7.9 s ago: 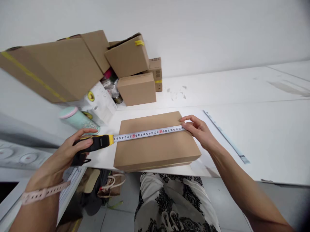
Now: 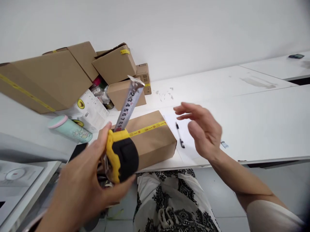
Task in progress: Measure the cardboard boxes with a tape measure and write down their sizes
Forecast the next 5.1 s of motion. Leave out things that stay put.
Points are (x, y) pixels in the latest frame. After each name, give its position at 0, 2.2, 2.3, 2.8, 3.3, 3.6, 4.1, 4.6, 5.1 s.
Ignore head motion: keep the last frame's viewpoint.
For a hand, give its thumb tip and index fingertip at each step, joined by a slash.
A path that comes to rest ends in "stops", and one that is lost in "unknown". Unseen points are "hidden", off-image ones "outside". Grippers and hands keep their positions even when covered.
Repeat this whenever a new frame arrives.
yellow and black tape measure: (121, 155) (107, 120) (114, 119) (123, 117) (118, 116) stops
black and clear pen: (180, 135) (180, 135) (180, 135) (180, 134) (191, 119) (189, 129) (190, 127) (191, 129) (190, 130)
left hand: (127, 171)/(111, 127) (114, 120)/(103, 113) (121, 121)/(110, 111) (141, 123)/(134, 111) (185, 162)/(182, 146) stops
right hand: (191, 124)/(182, 104) (170, 114)/(171, 117) (175, 120)/(179, 123) (179, 127)/(177, 126) (182, 114)/(182, 122) (173, 128)/(173, 132) (172, 131)/(178, 134) (174, 133)/(180, 135) (174, 134)/(179, 136)

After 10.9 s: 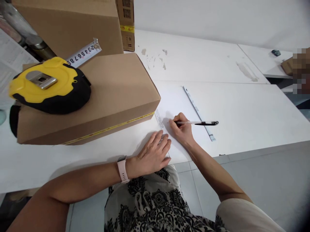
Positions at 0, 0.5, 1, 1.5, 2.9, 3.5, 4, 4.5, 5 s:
yellow and black tape measure: (50, 86) (50, 86) (55, 85) (85, 78) outside outside (23, 167) (173, 219) (176, 200)
black and clear pen: (195, 122) (172, 134) stops
left hand: (170, 158)/(170, 141) (142, 139)/(144, 128) (82, 99)/(34, 66) (82, 53)/(73, 50) outside outside unknown
right hand: (169, 120)/(175, 124) (179, 116)/(173, 108) (177, 116)/(172, 111) (169, 70)/(159, 67) (145, 89)/(136, 76) (144, 89)/(135, 76) (131, 40)/(112, 28) (114, 56)/(108, 56) (111, 59)/(114, 63)

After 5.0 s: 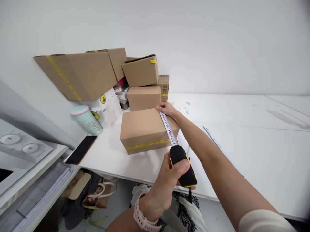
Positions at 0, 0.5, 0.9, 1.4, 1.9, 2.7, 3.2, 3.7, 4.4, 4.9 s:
cardboard box with yellow tape strip: (148, 131) (148, 131) (148, 131) (153, 126) (150, 131) stops
yellow and black tape measure: (183, 167) (174, 173) (119, 168) (101, 149) (160, 192) (197, 193) (198, 193) (194, 195) (142, 132) hidden
left hand: (190, 160)/(185, 155) (181, 179)/(173, 155) (125, 177)/(111, 150) (89, 166)/(102, 137) (137, 192)/(153, 169) (201, 196)/(201, 171) (192, 192)/(193, 170) (201, 202)/(198, 173) (145, 144)/(151, 117) unknown

